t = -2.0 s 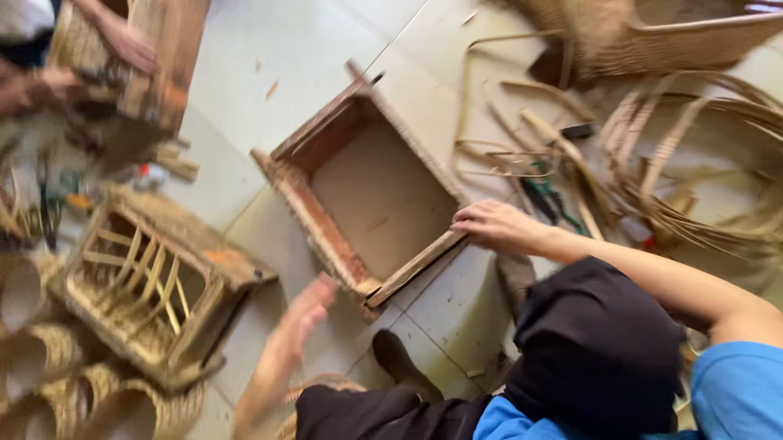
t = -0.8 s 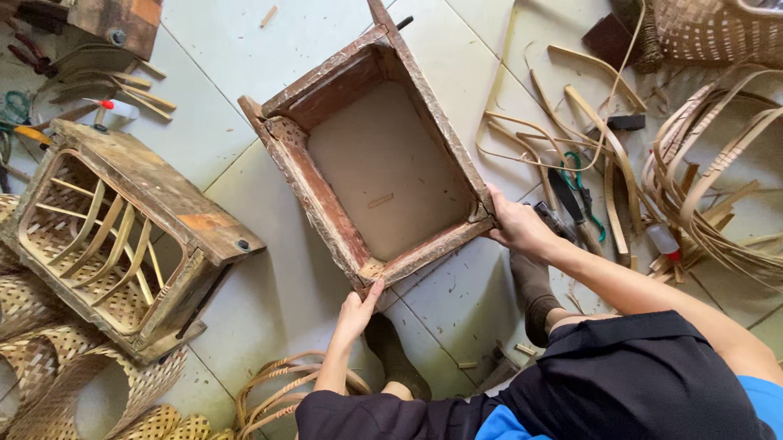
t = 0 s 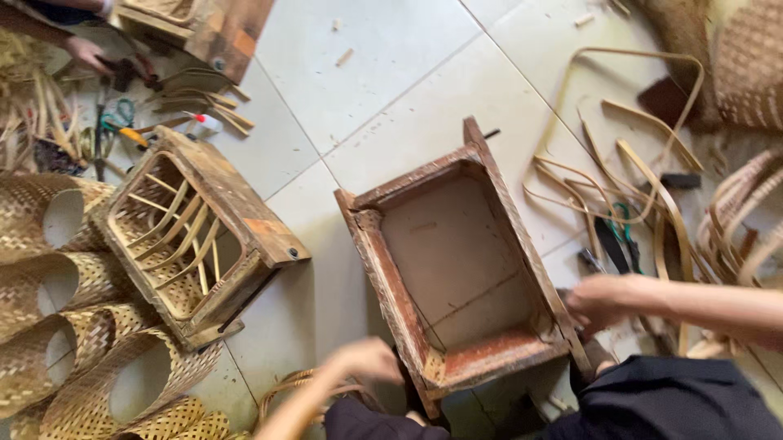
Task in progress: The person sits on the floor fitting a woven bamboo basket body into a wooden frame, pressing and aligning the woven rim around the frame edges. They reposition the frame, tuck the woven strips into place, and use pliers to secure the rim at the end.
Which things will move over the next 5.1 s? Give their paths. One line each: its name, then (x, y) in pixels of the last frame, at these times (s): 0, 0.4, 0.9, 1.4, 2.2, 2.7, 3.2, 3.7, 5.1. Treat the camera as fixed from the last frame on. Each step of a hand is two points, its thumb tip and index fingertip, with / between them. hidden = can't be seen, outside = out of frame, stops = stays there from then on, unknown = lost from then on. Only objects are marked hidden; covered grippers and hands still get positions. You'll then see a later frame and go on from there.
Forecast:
rectangular wooden mold frame: (459, 271) (459, 269) (459, 272) (453, 276) (448, 274) stops
left hand: (394, 368)/(388, 364) (340, 185)/(344, 185) (359, 190)/(361, 189) (358, 191)/(360, 193) (357, 194)/(342, 184) (442, 247)/(440, 237) (355, 203)/(350, 207) (351, 207)/(348, 216) (353, 207)/(359, 212)
right hand: (573, 315)/(582, 301) (417, 172)/(399, 161) (414, 179)/(396, 165) (491, 163)/(491, 148) (507, 141)/(496, 139) (501, 149)/(491, 147) (505, 144)/(493, 143) stops

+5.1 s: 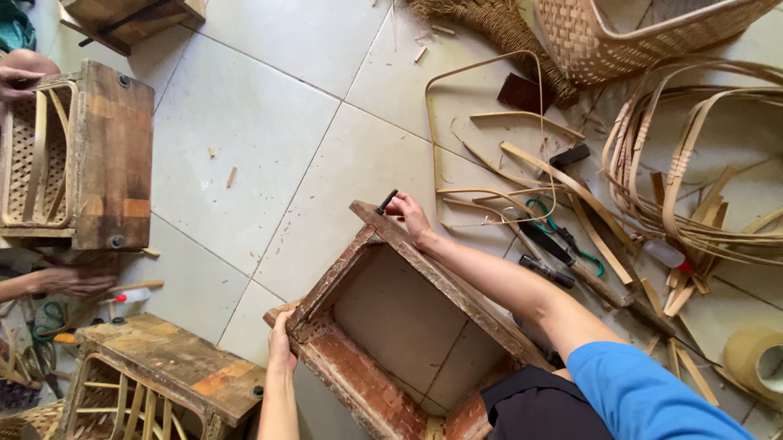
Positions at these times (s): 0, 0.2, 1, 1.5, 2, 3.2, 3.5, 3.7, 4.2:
rectangular wooden mold frame: (406, 336) (407, 335) (409, 331) (406, 322) (408, 324) (407, 320) (366, 291) (375, 284) (364, 287)
left hand: (288, 308)/(299, 307) (288, 307)/(300, 306) (289, 297)/(300, 294) (288, 291)/(297, 288) (289, 290)/(298, 286) (389, 375)/(373, 386) (349, 346)/(346, 339) (381, 382)/(370, 380) (399, 431)/(399, 424)
right hand: (397, 190)/(388, 192) (386, 193)/(385, 189) (364, 194)/(371, 194) (356, 188)/(363, 186) (356, 187)/(372, 190) (483, 319)/(471, 271) (436, 281)/(424, 238) (478, 260)/(466, 234) (529, 290)/(512, 290)

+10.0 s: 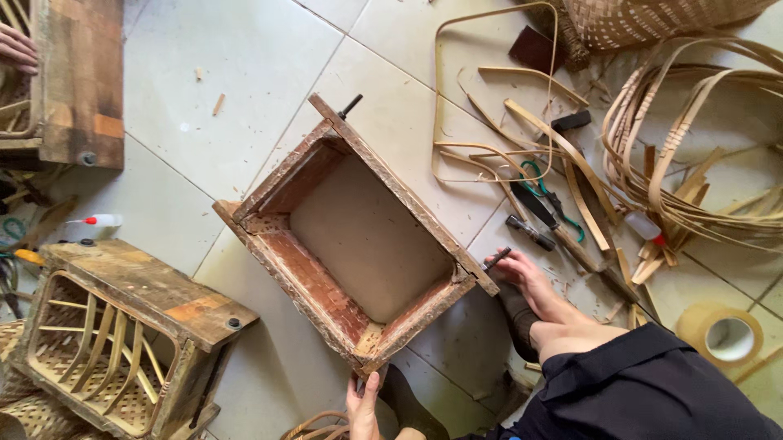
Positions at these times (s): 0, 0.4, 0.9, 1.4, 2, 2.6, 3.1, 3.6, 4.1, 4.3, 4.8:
dark metal socket wrench: (530, 232) (530, 232) (530, 232) (530, 232) (521, 229) (494, 263) (500, 252) (506, 242) (511, 233) (485, 257) (499, 246)
left hand: (376, 374)/(367, 360) (374, 374)/(362, 360) (374, 374)/(363, 361) (373, 375)/(359, 358) (376, 373)/(374, 368) (373, 369)/(375, 370) (378, 359)/(382, 358) (387, 354)/(390, 358) stops
right hand: (510, 261)/(498, 256) (511, 259)/(500, 255) (484, 266)/(484, 261) (481, 263)/(483, 261) (520, 239)/(521, 220) (508, 256)/(483, 254) (483, 259)/(474, 251) (485, 257)/(478, 248) (483, 256)/(476, 245) (492, 266)/(481, 260) (496, 266)/(495, 261)

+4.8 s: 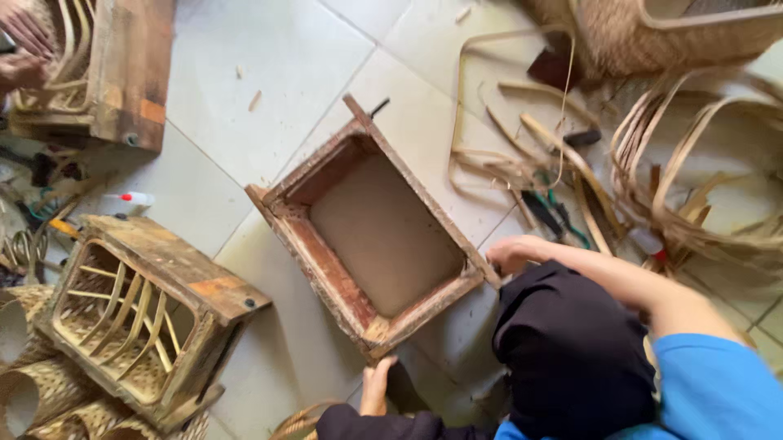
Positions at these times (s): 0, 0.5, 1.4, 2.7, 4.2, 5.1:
rectangular wooden mold frame: (369, 232) (373, 230) (388, 245) (389, 255) (396, 260) (397, 255)
dark metal socket wrench: (508, 253) (523, 243) (533, 260) (515, 287) (412, 111) (418, 104)
left hand: (391, 357)/(394, 357) (393, 345)/(394, 341) (419, 379)/(411, 353) (410, 382)/(414, 368) (288, 203)/(294, 210) (291, 199)/(302, 201)
right hand: (504, 274)/(504, 270) (494, 260)/(490, 255) (508, 290)/(503, 286) (525, 300)/(515, 293) (397, 127)/(381, 123) (390, 135)/(391, 131)

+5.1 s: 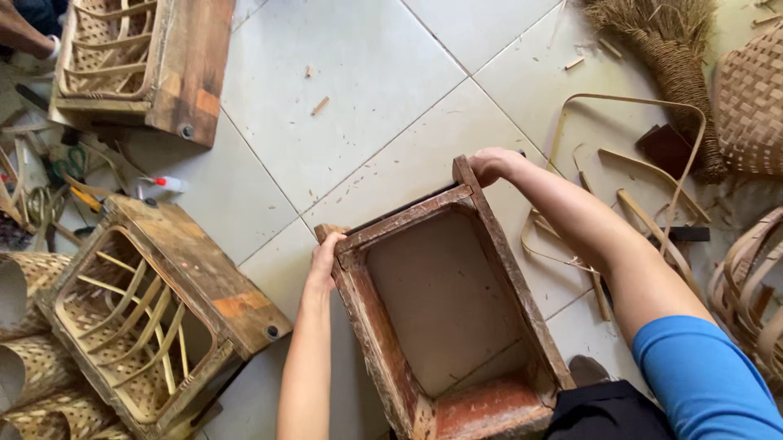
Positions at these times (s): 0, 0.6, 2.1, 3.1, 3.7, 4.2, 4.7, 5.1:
rectangular wooden mold frame: (445, 318) (446, 316) (446, 312) (444, 312) (443, 314) (451, 314) (409, 261) (420, 232)
dark metal socket wrench: (508, 159) (507, 157) (504, 156) (502, 157) (490, 163) (532, 253) (601, 275) (579, 306)
rectangular bent bamboo hoop: (614, 181) (614, 181) (614, 181) (614, 181) (614, 181) (614, 181) (669, 160) (655, 170)
left hand: (342, 231)/(350, 232) (343, 228)/(351, 234) (341, 226)/(349, 225) (341, 226)/(349, 228) (340, 227)/(349, 227) (398, 228)/(369, 219) (327, 207)/(303, 222) (328, 277)/(320, 297)
right hand: (463, 180)/(464, 175) (463, 170)/(463, 161) (462, 167)/(466, 162) (458, 177)/(459, 172) (466, 178)/(471, 172) (523, 253)/(512, 234) (607, 275)/(589, 254) (565, 307)/(570, 284)

